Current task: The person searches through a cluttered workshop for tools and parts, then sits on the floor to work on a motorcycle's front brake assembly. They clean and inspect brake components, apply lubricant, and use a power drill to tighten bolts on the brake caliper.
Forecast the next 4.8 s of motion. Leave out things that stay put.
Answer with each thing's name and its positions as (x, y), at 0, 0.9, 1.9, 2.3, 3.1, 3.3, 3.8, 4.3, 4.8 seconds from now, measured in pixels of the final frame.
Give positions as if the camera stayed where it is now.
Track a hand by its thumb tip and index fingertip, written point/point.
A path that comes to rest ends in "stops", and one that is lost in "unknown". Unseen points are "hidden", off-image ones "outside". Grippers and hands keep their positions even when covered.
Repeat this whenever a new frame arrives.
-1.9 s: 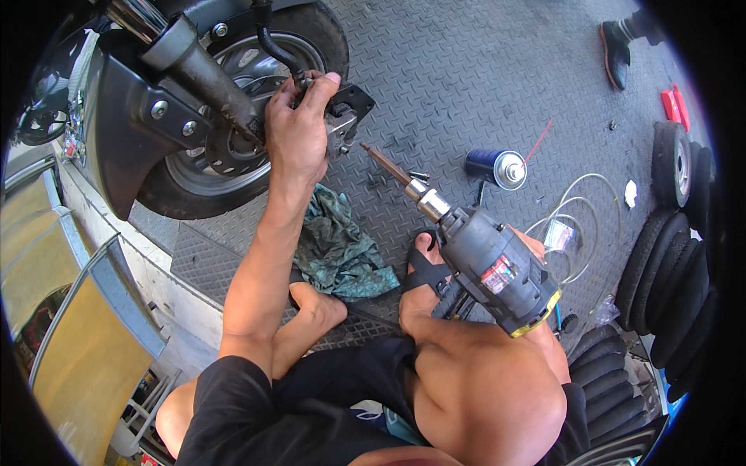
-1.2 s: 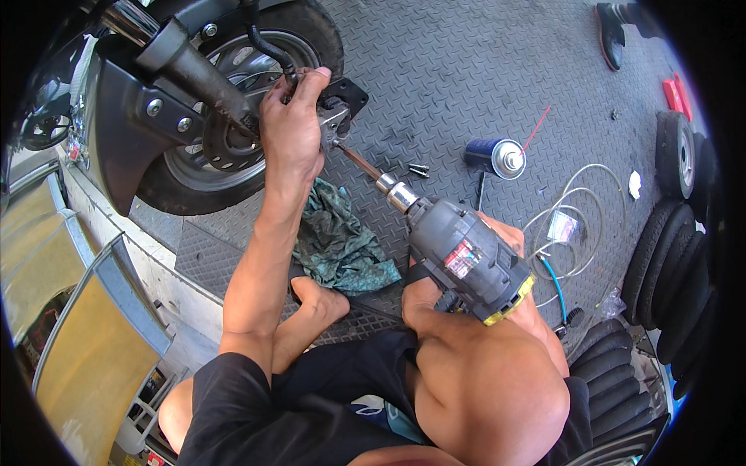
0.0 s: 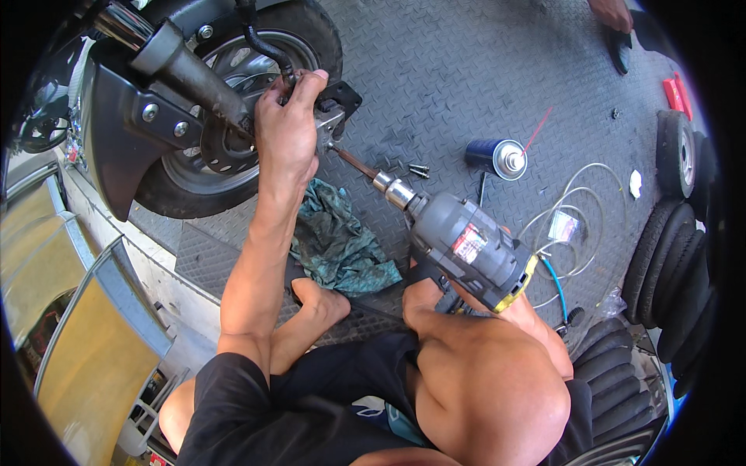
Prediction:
grey and yellow cordless impact driver: (466, 245) (463, 239) (453, 242) (454, 243) (529, 258) (524, 234) (526, 243) stops
brake caliper with black bracket: (330, 113) (329, 112) (327, 112) (327, 112) (347, 118) (329, 120) (324, 120) (315, 62) (315, 62)
left hand: (319, 73)/(320, 79) (317, 73)/(319, 77) (315, 72)/(319, 76) (318, 71)/(320, 76) (305, 69)/(339, 69) (282, 76)/(341, 63) (272, 88)/(335, 54) (305, 149)/(321, 133) (333, 207)/(316, 186)
right hand: (443, 268)/(441, 236) (434, 263)/(441, 233) (431, 267)/(429, 223) (432, 260)/(435, 217) (480, 266)/(487, 225) (502, 260)/(507, 242) (388, 252)/(395, 219) (347, 194)/(341, 214) (337, 179)/(306, 201)

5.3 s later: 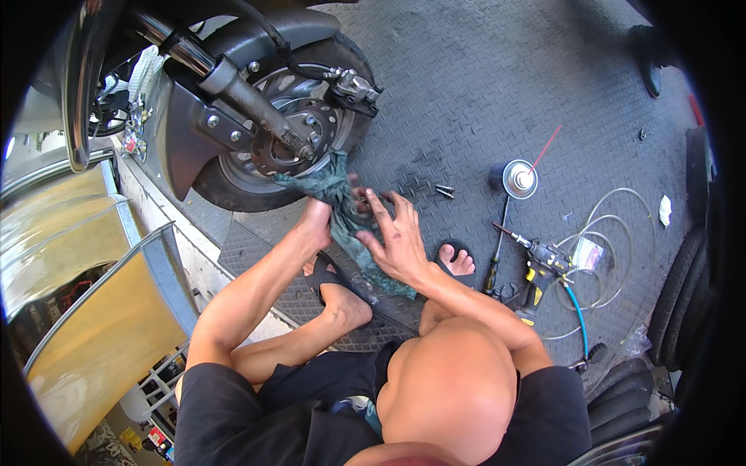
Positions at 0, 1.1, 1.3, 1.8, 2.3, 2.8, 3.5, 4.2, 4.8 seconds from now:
dirty green rag: (347, 216) (340, 109) (324, 83) (326, 83) (344, 83) (352, 86) (369, 71) (321, 64) (378, 80)
left hand: (342, 177)/(360, 180) (319, 167)/(358, 171) (385, 248)/(402, 263) (389, 293)/(388, 288) (383, 291)/(384, 287) (381, 294)/(383, 289) (379, 294)/(383, 288) (379, 296)/(381, 290) (382, 300)/(382, 295)
right hand: (363, 233)/(367, 197) (376, 111)/(384, 82) (342, 81)/(348, 57) (365, 84)/(358, 60) (341, 77)/(342, 69) (339, 79)/(333, 67) (372, 40)/(375, 73) (303, 64)/(320, 37) (357, 38)/(368, 44)

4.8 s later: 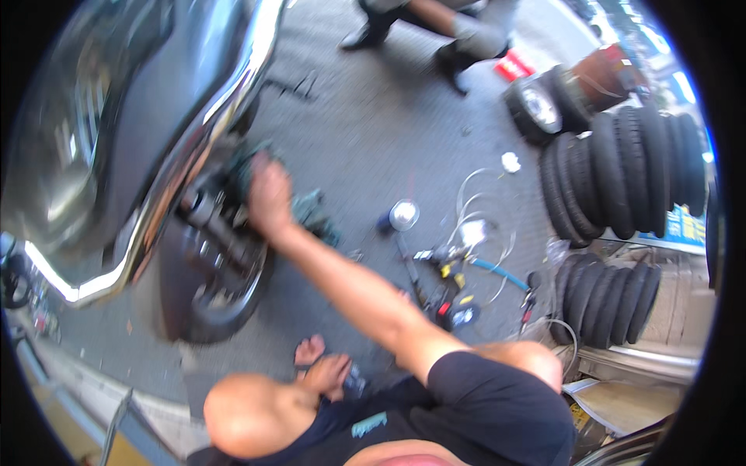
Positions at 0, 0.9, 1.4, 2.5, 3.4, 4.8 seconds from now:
brake caliper with black bracket: (252, 208) (252, 208) (252, 208) (264, 218) (262, 221) (258, 232)
dirty green rag: (286, 198) (254, 187) (283, 203) (337, 176) stops
right hand: (255, 170)/(260, 173) (245, 161)/(244, 156) (304, 128)/(293, 151) (274, 230)/(263, 192) (259, 241)/(259, 201) (266, 247)/(250, 211)

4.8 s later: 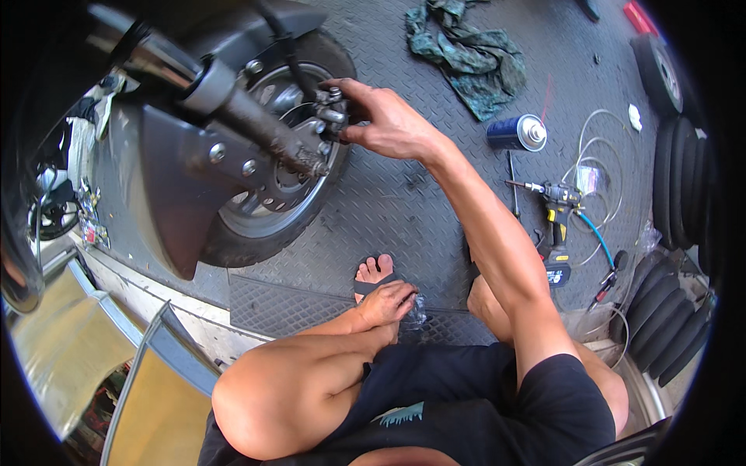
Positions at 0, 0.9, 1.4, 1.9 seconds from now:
brake caliper with black bracket: (331, 114) (366, 128) (303, 116) (302, 120)
left hand: (413, 298)/(416, 292) (411, 90)/(411, 57) (332, 130)/(317, 112) (326, 122)/(316, 107)
right hand: (345, 134)/(327, 85) (457, 164)/(453, 155) (335, 160)/(346, 154) (328, 165)/(335, 158)

